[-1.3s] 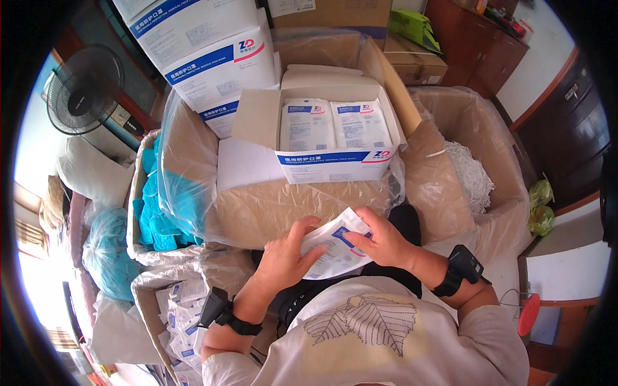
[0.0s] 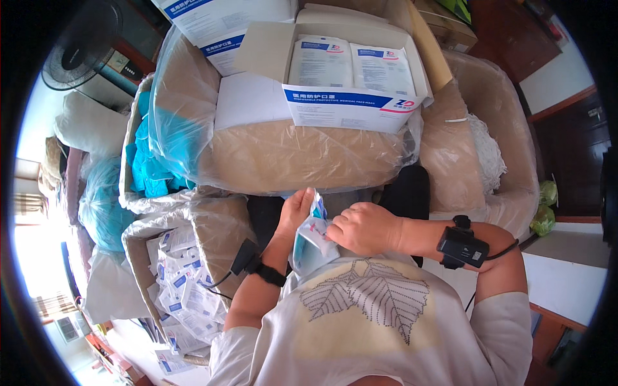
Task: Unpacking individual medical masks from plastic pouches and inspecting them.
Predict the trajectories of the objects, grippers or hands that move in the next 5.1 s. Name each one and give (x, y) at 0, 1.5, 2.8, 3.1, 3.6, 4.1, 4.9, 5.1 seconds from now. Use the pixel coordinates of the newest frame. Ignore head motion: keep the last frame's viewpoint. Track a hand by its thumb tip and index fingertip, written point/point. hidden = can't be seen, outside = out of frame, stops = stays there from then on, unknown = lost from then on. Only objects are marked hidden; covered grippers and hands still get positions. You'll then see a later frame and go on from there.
white plastic mask pouches: (312, 239) (280, 238) (310, 247) (325, 251) (317, 244) (318, 241) (306, 258) (307, 254)
bunch of teal masks with white straps: hidden (273, 228) (312, 241) (321, 247) (357, 157) (426, 35) (332, 244) (349, 233)
left hand: (310, 189)/(310, 198) (239, 200)/(240, 200) (279, 209)/(277, 205) (296, 214)/(293, 209) (291, 207)/(286, 201) (293, 204)/(287, 199) (307, 206)/(294, 203) (300, 205)/(293, 204)
right hand: (335, 239)/(345, 231) (356, 260)/(358, 247) (318, 221)/(313, 217) (333, 223)/(334, 220) (366, 104)/(343, 118) (430, 49)/(398, 43) (333, 229)/(335, 210) (351, 225)/(346, 211)

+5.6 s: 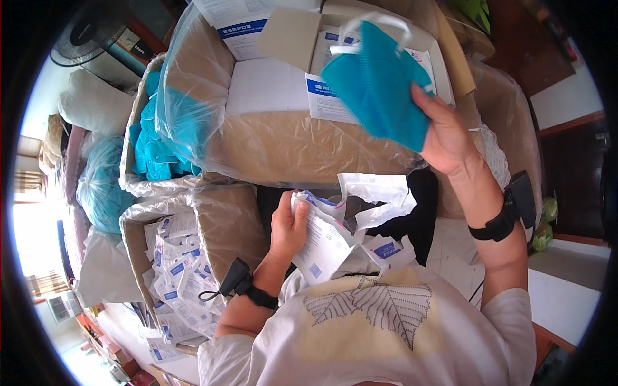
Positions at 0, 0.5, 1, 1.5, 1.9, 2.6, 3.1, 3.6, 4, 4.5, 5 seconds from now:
white plastic mask pouches: (330, 241) (322, 218) (316, 215) (361, 267) (322, 275) (323, 202) (305, 254) (165, 264) (162, 269) (162, 269) hidden
bunch of teal masks with white straps: (379, 87) (328, 256) (321, 256) (323, 249) (322, 238) (318, 250) (332, 192) (416, 17) (360, 41) (468, 89) (355, 152)
left hand: (306, 202)/(301, 198) (299, 211)/(294, 206) (294, 211)/(294, 206) (318, 221)/(317, 207) (317, 227)/(307, 210) (316, 226)/(313, 207) (286, 216)/(286, 218) (149, 273)/(150, 275) (173, 214)/(182, 203) (263, 145)/(278, 129) (347, 164)/(343, 145)
right hand: (416, 86)/(388, 81) (340, 251)/(321, 234) (339, 249)/(326, 226) (329, 237)/(321, 233) (335, 231)/(327, 229) (329, 239)/(328, 241) (361, 172)/(342, 169) (470, 48)/(442, 33) (417, 40)/(386, 33) (478, 117)/(454, 98) (379, 167)/(369, 143)

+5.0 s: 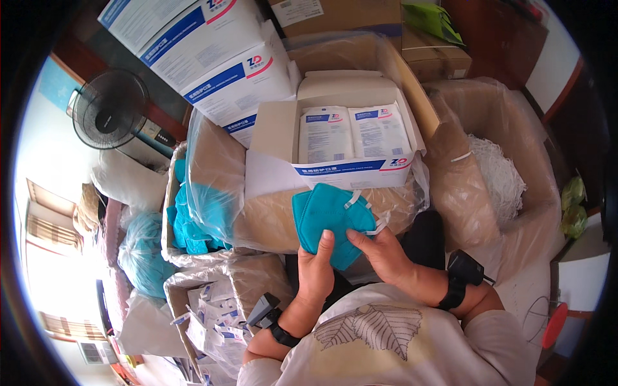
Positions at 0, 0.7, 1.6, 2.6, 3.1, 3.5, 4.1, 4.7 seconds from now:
bunch of teal masks with white straps: (333, 222) (281, 224) (319, 236) (317, 234) (283, 256) (305, 318) (308, 298) (305, 303)
left hand: (326, 233)/(326, 217) (273, 225)/(272, 216) (299, 218)/(311, 202) (302, 201)/(296, 178) (287, 196)/(285, 208) (352, 297)/(364, 281) (337, 269)/(335, 269) (327, 268)/(330, 272)
right hand: (352, 230)/(346, 211) (343, 210)/(336, 179) (332, 210)/(335, 201) (325, 225)/(329, 208) (359, 239)/(354, 243) (350, 242)/(356, 253) (348, 254)/(347, 269) (338, 266)/(335, 276)

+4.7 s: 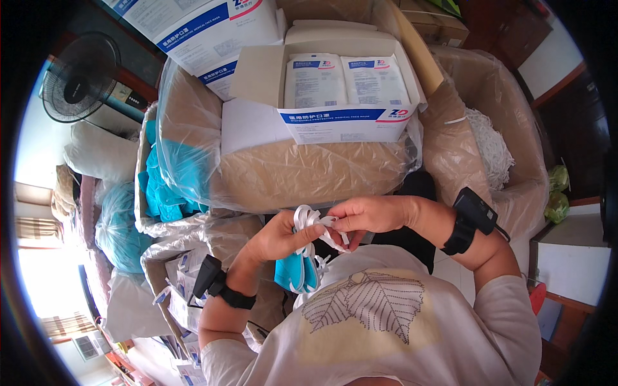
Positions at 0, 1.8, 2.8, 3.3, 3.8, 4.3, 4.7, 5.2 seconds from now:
bunch of teal masks with white straps: (296, 270) (289, 274) (323, 247) (295, 235) (269, 249) (250, 234) (231, 206) (224, 206)
left hand: (320, 228)/(322, 233) (318, 248)/(311, 248) (335, 222)/(336, 214) (340, 274)/(319, 260) (260, 200)/(266, 212) (213, 156)/(239, 167) (192, 125)/(217, 136) (185, 145)/(203, 156)
right hand: (333, 225)/(329, 237) (337, 245)/(340, 259) (337, 234)/(340, 237) (373, 272)/(391, 282) (400, 229)/(401, 241) (298, 193)/(291, 208) (297, 230)/(287, 248) (323, 215)/(310, 235)

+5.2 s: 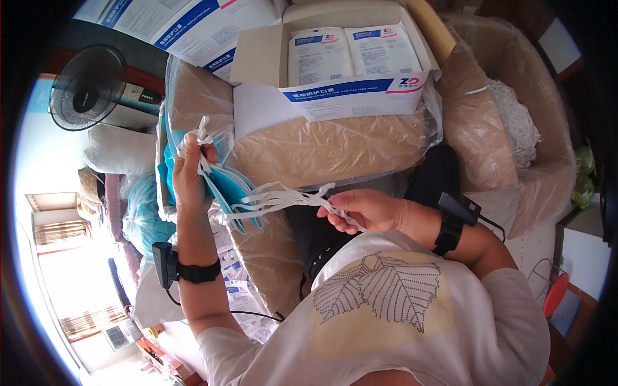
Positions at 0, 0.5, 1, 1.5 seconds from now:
bunch of teal masks with white straps: (230, 191) (233, 202) (233, 211) (299, 263)
left hand: (187, 136)/(206, 144) (191, 147)/(210, 152) (214, 153)/(221, 143) (342, 224)/(336, 218)
right hand: (335, 195)/(322, 216) (331, 213)/(317, 191) (335, 211)/(347, 220) (341, 207)/(350, 212)

